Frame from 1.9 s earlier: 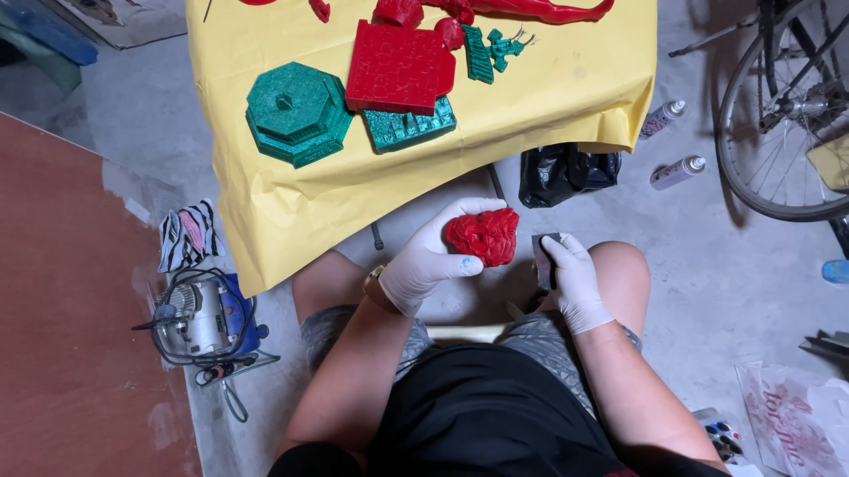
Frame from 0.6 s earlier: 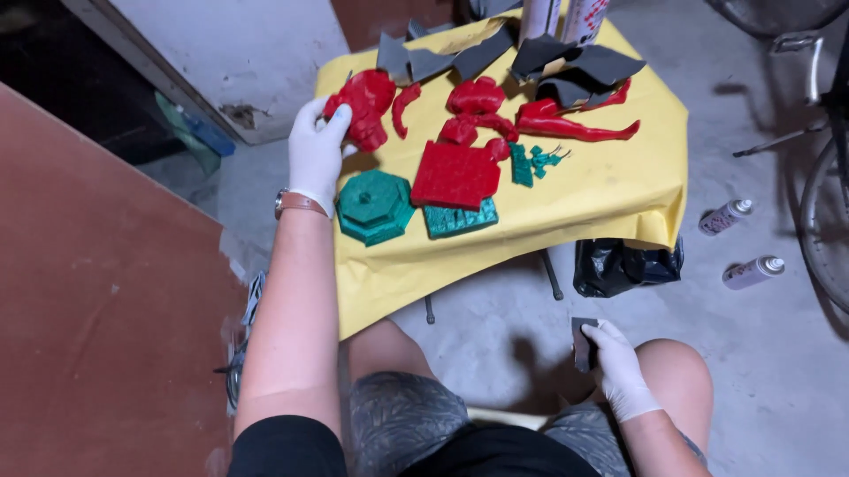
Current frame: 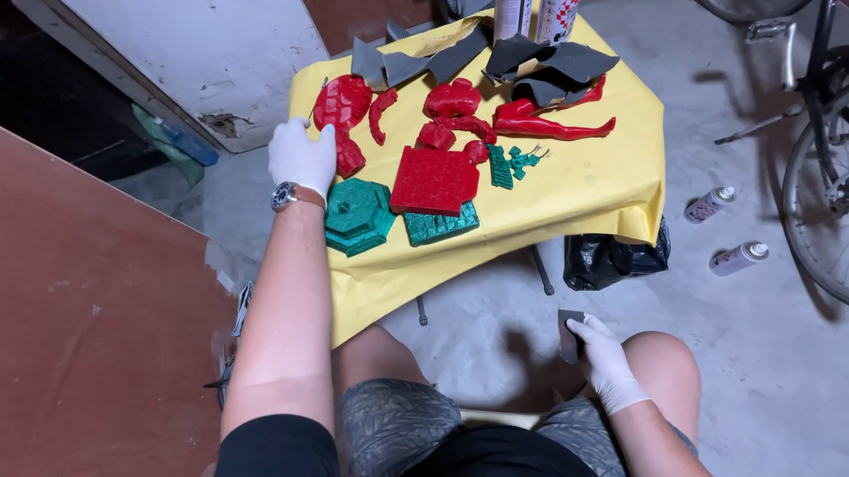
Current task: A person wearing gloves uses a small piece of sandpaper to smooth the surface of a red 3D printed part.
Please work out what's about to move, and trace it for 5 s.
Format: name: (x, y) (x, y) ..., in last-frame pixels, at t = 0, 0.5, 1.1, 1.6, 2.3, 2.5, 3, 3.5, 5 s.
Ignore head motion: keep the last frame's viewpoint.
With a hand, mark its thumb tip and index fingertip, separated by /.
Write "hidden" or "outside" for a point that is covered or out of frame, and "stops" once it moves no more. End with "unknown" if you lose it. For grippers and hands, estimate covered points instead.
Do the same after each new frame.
red 3D printed waist piece with socket: (436, 135) (440, 129) (499, 297) (498, 320) (508, 327) (509, 328) (498, 322) (499, 321) (508, 332)
small dark gray piece of sandpaper: (569, 334) (576, 335) (582, 305) (555, 307) (511, 310) (518, 317) (504, 316) (512, 323) (515, 322)
left hand: (329, 125)/(309, 121) (461, 143)/(432, 129) (501, 321)/(495, 265) (497, 319)/(504, 297) (509, 323)/(513, 305) (510, 324)/(514, 307) (496, 316)/(505, 307) (496, 316)/(505, 307) (494, 324)/(507, 317)
right hand: (569, 321)/(568, 317) (551, 313)/(576, 308) (598, 307)/(589, 296) (530, 340)/(514, 317) (529, 333)/(514, 311) (530, 331)/(515, 312) (521, 336)/(506, 314) (526, 341)/(511, 319) (526, 334)/(510, 316)

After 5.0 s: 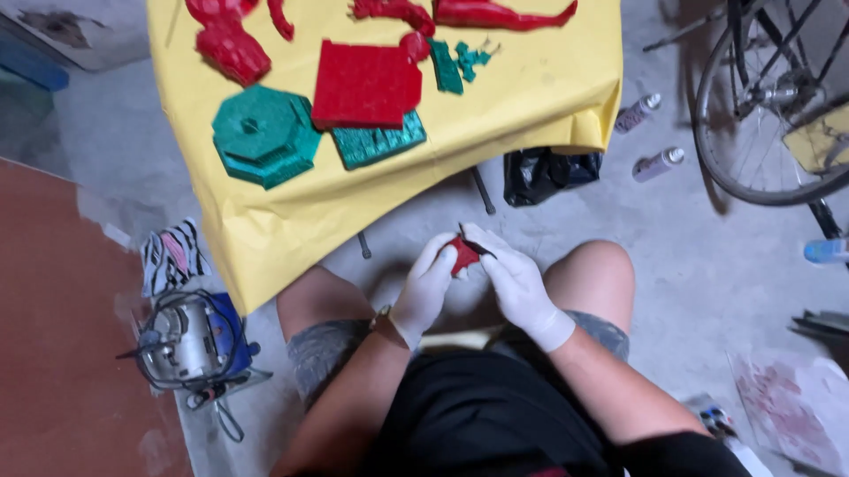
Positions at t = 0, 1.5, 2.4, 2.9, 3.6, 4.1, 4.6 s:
red 3D printed waist piece with socket: (462, 254) (458, 260) (449, 248) (445, 249) (459, 260) stops
small dark gray piece of sandpaper: (474, 244) (453, 238) (501, 231) (463, 258) (482, 246) (494, 238) (482, 244)
left hand: (449, 248)/(462, 240) (450, 250)/(460, 232) (435, 249)/(452, 225) (440, 249)/(453, 224) (469, 286)/(456, 233) stops
right hand: (486, 255)/(469, 238) (476, 264)/(459, 241) (518, 243)/(504, 220) (477, 291)/(459, 265) (520, 252)/(503, 224) (507, 240)/(495, 226) (495, 254)/(482, 237)

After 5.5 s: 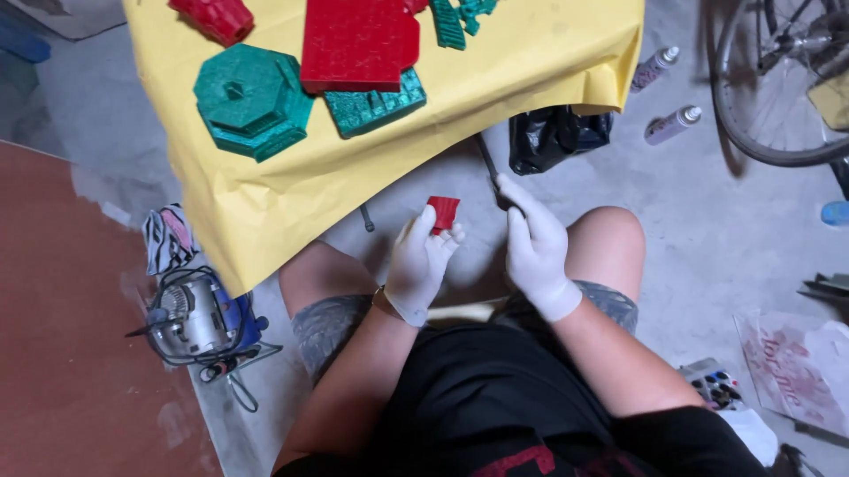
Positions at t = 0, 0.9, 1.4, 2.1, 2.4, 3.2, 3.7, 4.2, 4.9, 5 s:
red 3D printed waist piece with socket: (442, 213) (454, 220) (458, 224) (449, 224) (447, 215) (441, 217) (453, 221) (463, 228) stops
small dark gray piece of sandpaper: (503, 197) (494, 205) (494, 212) (494, 221) (487, 220) (516, 212) (534, 212) (488, 238) (503, 237) (492, 241)
left hand: (429, 205)/(437, 218) (430, 202)/(459, 214) (440, 207)/(464, 222) (421, 208)/(451, 218) (424, 204)/(455, 214) (420, 211)/(443, 208) (438, 225)/(451, 212) (464, 236)/(465, 206) (474, 243)/(450, 203) (474, 243)/(448, 202)
right hand: (520, 209)/(500, 185) (512, 215)/(495, 199) (482, 211)/(469, 197) (505, 229)/(490, 214) (502, 220)/(492, 208) (526, 199)/(530, 196) (538, 212)/(549, 209) (493, 273)/(481, 255) (499, 234)/(496, 231) (497, 240)/(491, 236)

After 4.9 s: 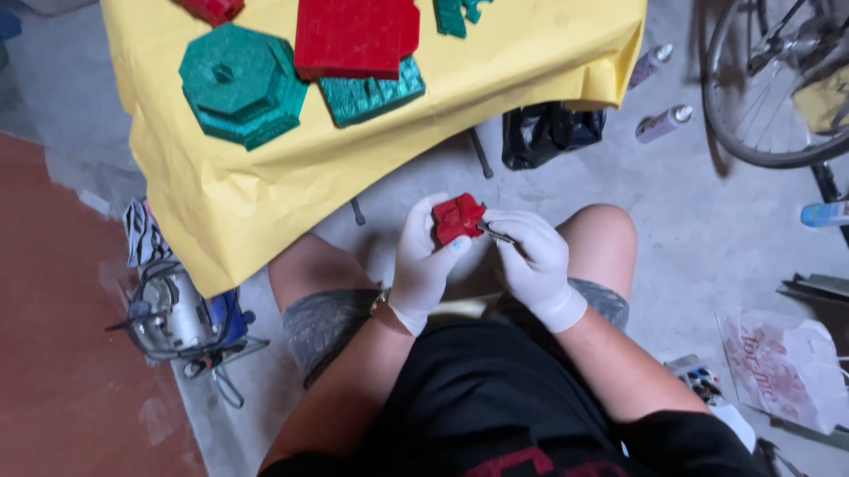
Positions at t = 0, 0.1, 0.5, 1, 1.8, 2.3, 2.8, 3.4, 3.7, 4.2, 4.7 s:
red 3D printed waist piece with socket: (458, 219) (457, 221) (459, 216) (469, 215) (471, 223) (469, 229) (461, 234) (454, 256) (461, 260) (457, 229) (446, 219)
small dark gray piece of sandpaper: (497, 233) (486, 237) (495, 236) (497, 226) (504, 232) (521, 209) (502, 224) (478, 250) (488, 241) (481, 234) (466, 226)
left hand: (467, 239)/(443, 198) (467, 239)/(441, 197) (480, 237)/(443, 193) (484, 233)/(448, 198) (484, 241)/(454, 201) (468, 243)/(457, 197) (452, 233)/(468, 215) (452, 217)/(477, 251) (458, 225)/(468, 270) (449, 206)/(464, 233) (423, 209)/(458, 225)
right hand: (493, 230)/(490, 228) (491, 236)/(485, 232) (492, 236)/(493, 229) (496, 231)/(498, 220) (499, 234)/(501, 223) (523, 214)/(523, 206) (520, 232)/(505, 219) (517, 298)/(472, 284) (523, 290)/(478, 268) (486, 285)/(464, 258) (481, 245)/(458, 232)

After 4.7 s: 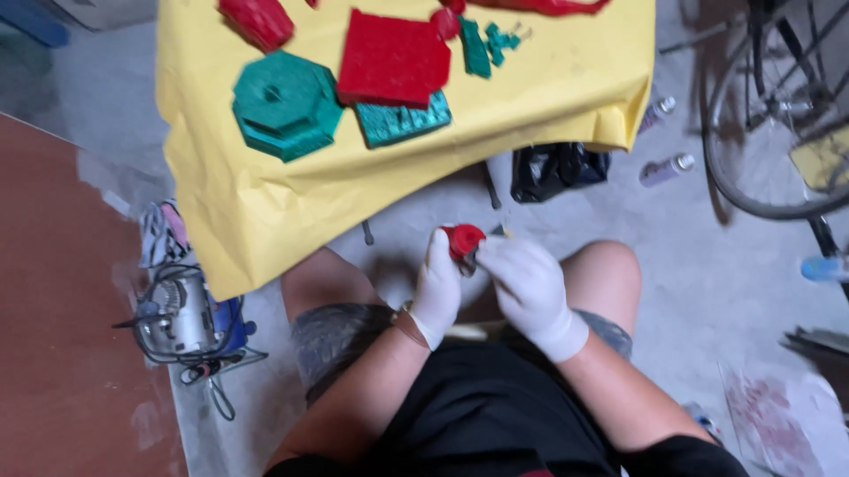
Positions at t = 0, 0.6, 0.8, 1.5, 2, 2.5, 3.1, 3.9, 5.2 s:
red 3D printed waist piece with socket: (463, 240) (451, 237) (448, 241) (385, 154) (316, 17) hidden hidden hidden (331, 39)
small red 3D printed piece: hidden hidden hidden outside outside outside outside outside (480, 241)
small dark gray piece of sandpaper: (483, 248) (467, 244) (511, 240) (533, 234) (526, 234) (530, 227) (524, 229) (523, 228) (543, 220)
left hand: (442, 230)/(474, 247) (435, 216)/(459, 230) (423, 231)/(450, 246) (392, 181)/(339, 107) (324, 40)/outside outside outside outside (484, 236)/(497, 231)
right hand: (496, 266)/(475, 253) (481, 262)/(461, 255) (519, 243)/(503, 229) (546, 219)/(544, 213) (532, 223)/(533, 209) (528, 219)/(534, 204) (518, 219)/(523, 209) (517, 217)/(520, 208) (545, 225)/(548, 207)

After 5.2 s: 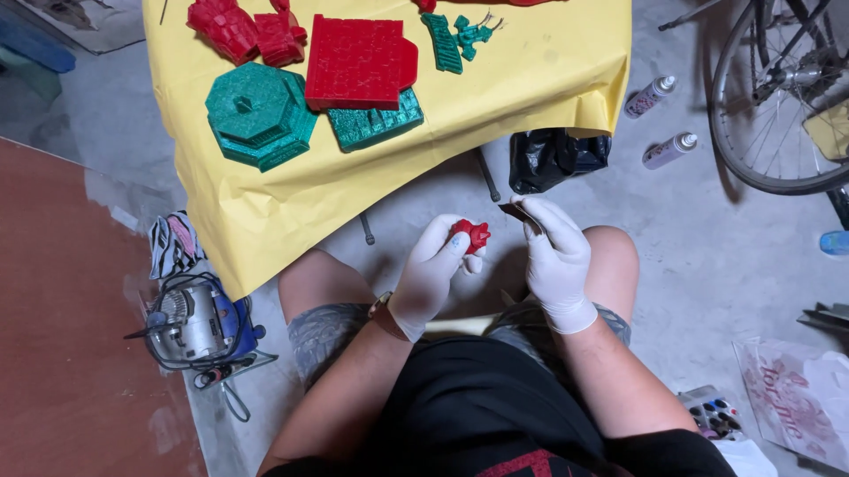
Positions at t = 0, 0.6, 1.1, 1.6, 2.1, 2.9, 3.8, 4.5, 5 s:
small red 3D printed piece: (470, 236) (482, 251) (488, 247) (483, 248) (475, 244) (471, 239) (477, 245) stops
small dark gray piece of sandpaper: (520, 213) (533, 213) (507, 229) (515, 247) (532, 232) (499, 229) (529, 236) (508, 252) (493, 249)
left hand: (463, 233)/(476, 227) (490, 263)/(475, 238) (491, 253)/(476, 233) (474, 240)/(494, 235) (470, 238)/(482, 241) (463, 231)/(477, 229) (469, 238)/(480, 228) (460, 235)/(483, 240) (460, 229)/(471, 238)
right hand: (523, 218)/(525, 200) (538, 219)/(539, 207) (515, 237)/(519, 218) (507, 263)/(504, 246) (541, 221)/(525, 209) (503, 230)/(514, 203) (525, 239)/(548, 223) (497, 250)/(502, 239) (481, 244)/(484, 241)

